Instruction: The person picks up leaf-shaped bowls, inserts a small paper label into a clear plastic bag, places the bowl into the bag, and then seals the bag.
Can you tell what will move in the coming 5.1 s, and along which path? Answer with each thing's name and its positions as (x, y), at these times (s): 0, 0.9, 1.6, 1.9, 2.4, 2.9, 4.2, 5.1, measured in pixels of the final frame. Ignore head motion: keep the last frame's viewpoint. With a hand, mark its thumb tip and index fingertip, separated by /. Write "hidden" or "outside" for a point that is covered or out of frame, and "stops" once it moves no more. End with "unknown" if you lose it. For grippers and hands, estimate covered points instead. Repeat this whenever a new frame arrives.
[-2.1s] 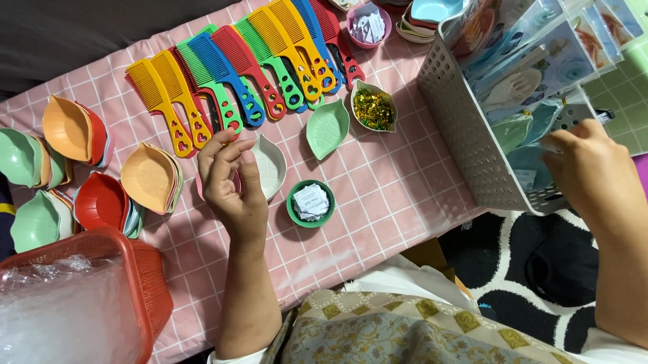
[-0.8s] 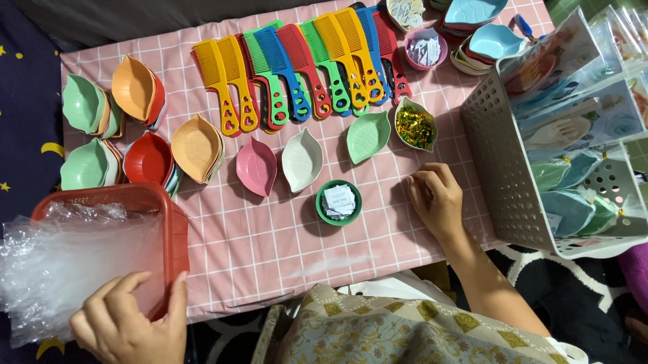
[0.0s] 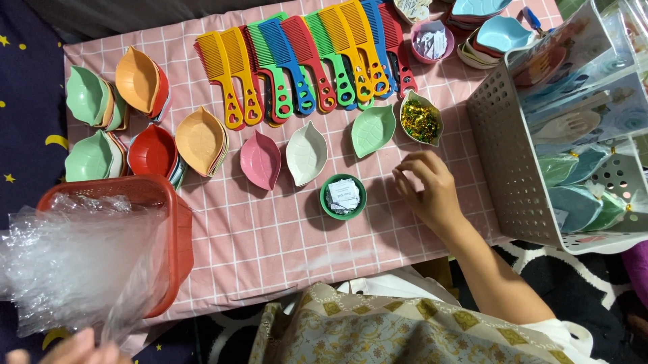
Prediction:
green leaf-shaped bowl: (373, 130) (374, 133) (349, 98) (333, 125) (325, 144) (324, 149) (319, 156) (291, 150)
clear plastic bag: hidden (286, 155) (310, 171) (315, 185) (313, 182) (314, 193) (316, 160) (291, 146)
right hand: (397, 172)/(400, 169) (391, 115)/(396, 108) (377, 68)/(387, 75) (351, 97)/(356, 91) (342, 119)/(345, 107) (342, 126)/(345, 116) (346, 102)/(341, 101) (359, 195)/(361, 190)

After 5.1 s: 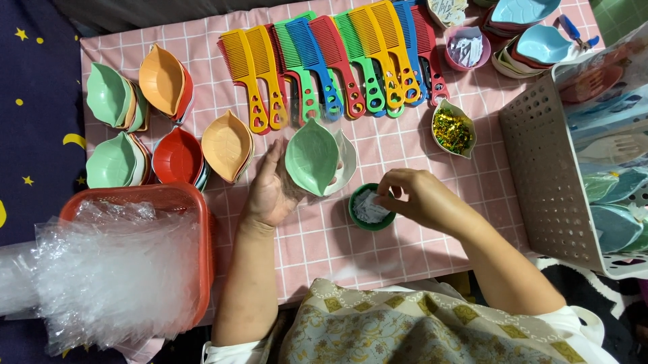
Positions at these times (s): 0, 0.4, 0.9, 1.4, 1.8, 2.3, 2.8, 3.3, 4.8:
green leaf-shaped bowl: (312, 158) (313, 159) (313, 159) (317, 161) (317, 161) (316, 162) (317, 162) (316, 162) (322, 173)
clear plastic bag: (313, 154) (314, 155) (314, 155) (317, 158) (318, 158) (317, 158) (318, 158) (317, 159) (322, 168)
small white paper label: hidden hidden hidden hidden hidden hidden (365, 196) (367, 192) (322, 148)
small white paper label: hidden hidden hidden (386, 226) (386, 226) (373, 215) (374, 214) (374, 214) hidden
left hand: (276, 134)/(316, 134) (275, 137)/(310, 134) (273, 137)/(308, 135) (279, 139)/(314, 138) (280, 139)/(316, 137) (274, 139)/(312, 137) (277, 139)/(314, 139) (277, 141)/(314, 140) (290, 149)/(322, 153)
right hand: (379, 206)/(381, 200) (391, 194)/(378, 177) (380, 198)/(374, 192) (388, 186)/(378, 180) (393, 200)/(385, 188) (369, 204)/(367, 198) (371, 192)/(372, 191) (373, 190)/(366, 184) (317, 123)/(318, 128)

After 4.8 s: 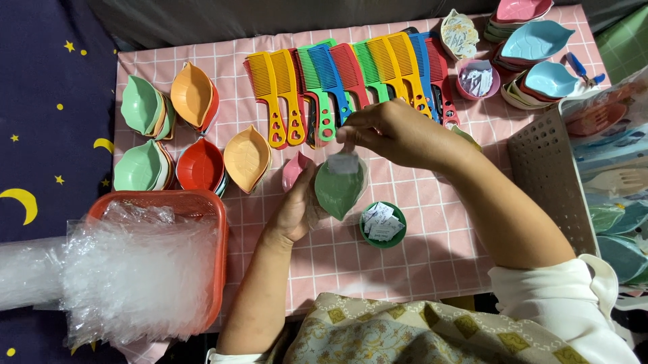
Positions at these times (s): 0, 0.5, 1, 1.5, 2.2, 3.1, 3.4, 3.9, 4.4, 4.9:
green leaf-shaped bowl: (338, 186) (335, 177) (340, 160) (351, 162) (361, 141) (372, 162) (381, 159) (378, 154) (379, 157) (379, 144)
clear plastic bag: (338, 182) (335, 173) (342, 150) (352, 145) (359, 129) (372, 147) (380, 149) (376, 146) (378, 150) (380, 139)
small white paper label: (343, 163) (334, 178) (333, 163) (342, 169) (351, 156) (365, 176) (368, 168) (370, 162) (369, 168) (371, 149)
left hand: (310, 162)/(339, 168) (322, 171)/(334, 153) (317, 140)/(328, 122) (323, 103)/(320, 93) (317, 99)/(322, 98) (336, 102)/(347, 99) (364, 114)/(372, 105) (356, 122)/(358, 116) (364, 123)/(366, 111) (357, 123)/(360, 120)
right hand: (340, 139)/(340, 144) (347, 146)/(341, 120) (363, 133)/(374, 128) (391, 104)/(404, 103) (415, 77)/(417, 79) (408, 107)/(417, 72) (385, 122)/(390, 118) (375, 124)/(371, 113) (370, 120)/(365, 107) (370, 120)/(378, 70)

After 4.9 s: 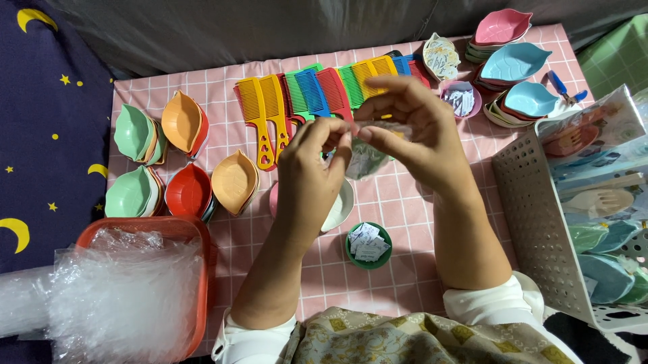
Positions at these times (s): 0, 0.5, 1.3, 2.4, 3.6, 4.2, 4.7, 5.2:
green leaf-shaped bowl: (367, 157) (352, 160) (353, 156) (348, 150) (345, 152) (347, 154) (347, 154) (353, 156)
clear plastic bag: (367, 152) (350, 155) (351, 153) (347, 146) (343, 146) (346, 145) (347, 141) (353, 143)
small white paper label: (358, 162) (349, 166) (350, 169) hidden hidden (344, 162) (341, 166) (346, 168)
left hand: (345, 137)/(348, 134) (327, 128)/(327, 128) (335, 136)/(337, 122) (336, 135)/(339, 119) (328, 127)/(329, 123) (317, 129)/(318, 116) (299, 112)/(307, 108) (313, 114)/(317, 107)
right hand: (357, 135)/(362, 88) (331, 131)/(331, 124) (340, 120)/(330, 122) (343, 123)/(336, 119) (350, 127)/(342, 111) (363, 112)/(346, 111) (391, 97)/(371, 95) (403, 95)/(383, 94)

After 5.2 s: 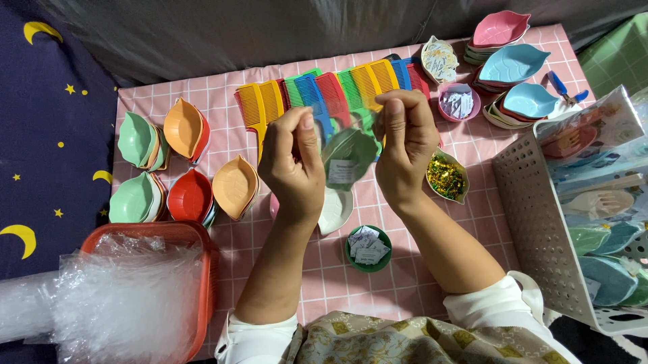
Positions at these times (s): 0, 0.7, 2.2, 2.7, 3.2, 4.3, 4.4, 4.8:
green leaf-shaped bowl: (347, 159) (363, 158) (358, 159) (368, 158) (353, 159) (354, 168) (354, 169) (351, 155)
clear plastic bag: (347, 146) (360, 144) (356, 150) (364, 151) (351, 153) (352, 162) (351, 161) (351, 146)
small white paper label: (341, 171) (363, 172) (352, 166) (364, 167) (347, 169) (347, 176) (345, 176) (342, 162)
left hand: (308, 118)/(311, 112) (327, 119)/(319, 124) (332, 130)/(326, 116) (340, 129)/(335, 115) (322, 128)/(321, 120) (335, 139)/(332, 124) (334, 139)/(332, 124) (328, 136)/(328, 129)
right hand: (395, 99)/(376, 97) (408, 90)/(393, 84) (341, 122)/(344, 111) (351, 119)/(359, 108) (338, 132)/(346, 126) (342, 130)/(349, 124) (342, 130)/(349, 124) (339, 134)/(353, 85)

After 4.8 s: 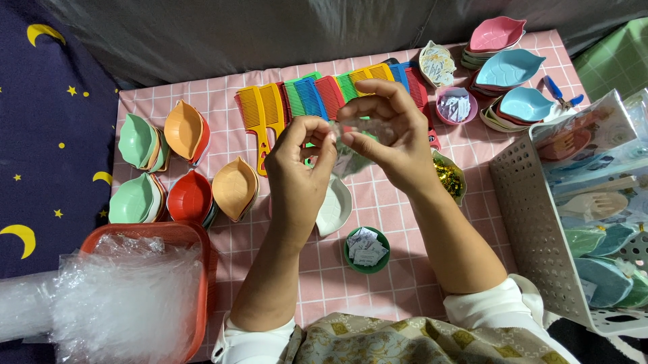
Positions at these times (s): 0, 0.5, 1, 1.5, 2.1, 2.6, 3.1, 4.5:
green leaf-shaped bowl: (352, 157) (344, 160) (353, 161) (354, 159) (344, 169) stops
clear plastic bag: (352, 148) (344, 157) (353, 157) (353, 154) (343, 163) stops
small white paper label: (343, 163) hidden hidden hidden (341, 176) (342, 180) hidden hidden
left hand: (330, 137)/(329, 131) (320, 127)/(320, 128) (337, 140)/(333, 130) (336, 139)/(334, 132) (323, 132)/(321, 132) (324, 129)/(323, 134) (339, 140)/(337, 133) (334, 140)/(333, 143)
right hand: (341, 136)/(355, 87) (331, 135)/(329, 131) (340, 125)/(332, 118) (341, 130)/(343, 116) (335, 133)/(331, 127) (333, 130)/(328, 120) (343, 125)/(333, 123) (345, 136)/(337, 131)

